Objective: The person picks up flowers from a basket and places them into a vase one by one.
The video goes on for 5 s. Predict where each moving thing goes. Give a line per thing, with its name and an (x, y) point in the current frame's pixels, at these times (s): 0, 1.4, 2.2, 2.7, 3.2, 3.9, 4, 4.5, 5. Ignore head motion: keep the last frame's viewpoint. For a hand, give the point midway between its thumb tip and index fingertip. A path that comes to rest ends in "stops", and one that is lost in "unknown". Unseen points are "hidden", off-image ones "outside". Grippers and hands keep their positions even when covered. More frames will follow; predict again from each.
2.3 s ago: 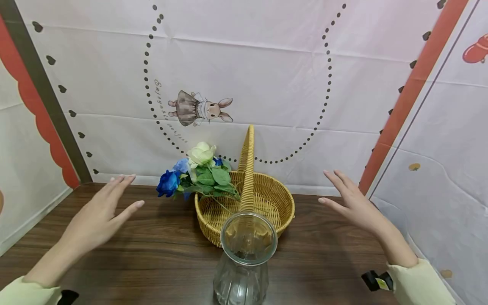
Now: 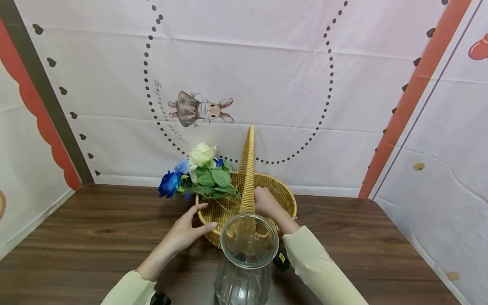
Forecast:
white rose: (206, 161) (207, 160) (255, 168) (278, 168) (314, 131) (327, 62) (335, 56) (307, 48) (276, 94)
right hand: (247, 203) (269, 187) (308, 206) (330, 220) (335, 212) (308, 180) (303, 176) (284, 166) (264, 196)

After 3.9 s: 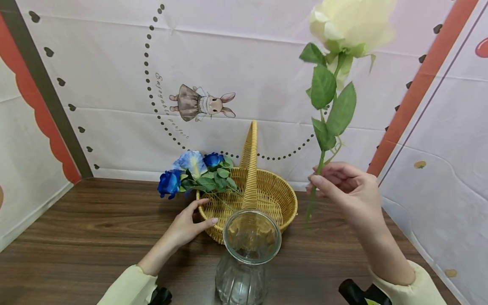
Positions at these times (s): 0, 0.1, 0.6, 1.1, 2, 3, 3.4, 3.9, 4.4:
white rose: (343, 55) (352, 49) (324, 40) (287, 89) (241, 165) stops
right hand: (313, 178) (308, 173) (290, 163) (268, 193) (276, 227) (276, 203) (270, 193) (258, 191) (253, 197)

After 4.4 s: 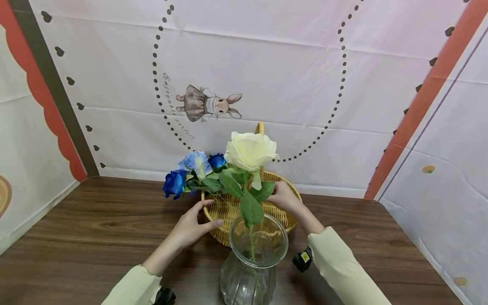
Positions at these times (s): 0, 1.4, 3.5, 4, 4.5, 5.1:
dark blue rose: (176, 183) (176, 183) hidden hidden (184, 167) (210, 171)
right hand: (258, 199) (248, 195) unknown

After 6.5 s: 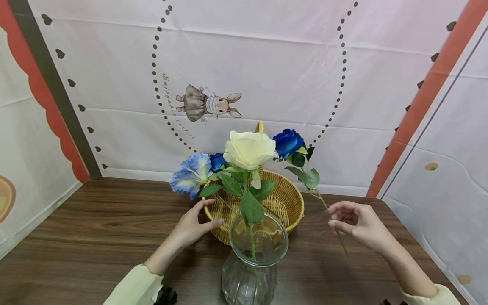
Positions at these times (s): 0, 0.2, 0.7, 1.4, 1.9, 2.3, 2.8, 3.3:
dark blue rose: (294, 152) (300, 147) (311, 127) (345, 77) (347, 47) (304, 82) (281, 130) (287, 174)
right hand: (327, 220) (327, 219) (326, 211) (318, 183) (304, 169) (283, 190) (275, 223) (291, 222)

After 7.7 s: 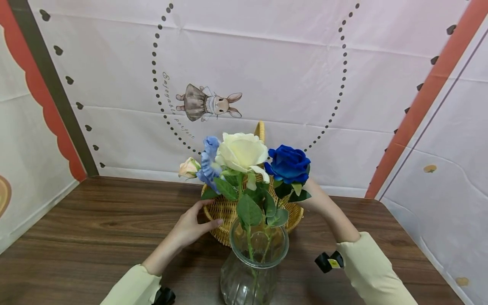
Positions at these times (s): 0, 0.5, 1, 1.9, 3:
light blue iris: hidden hidden (271, 185) (350, 130) (298, 94)

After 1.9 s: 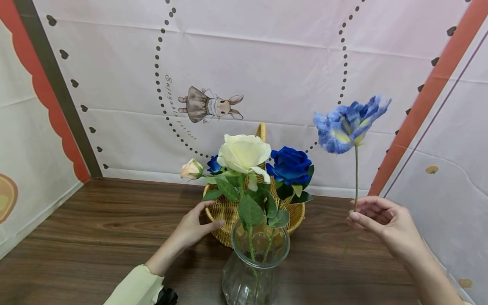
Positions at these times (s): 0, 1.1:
light blue iris: (351, 131) (298, 96)
right hand: (350, 213) (280, 205)

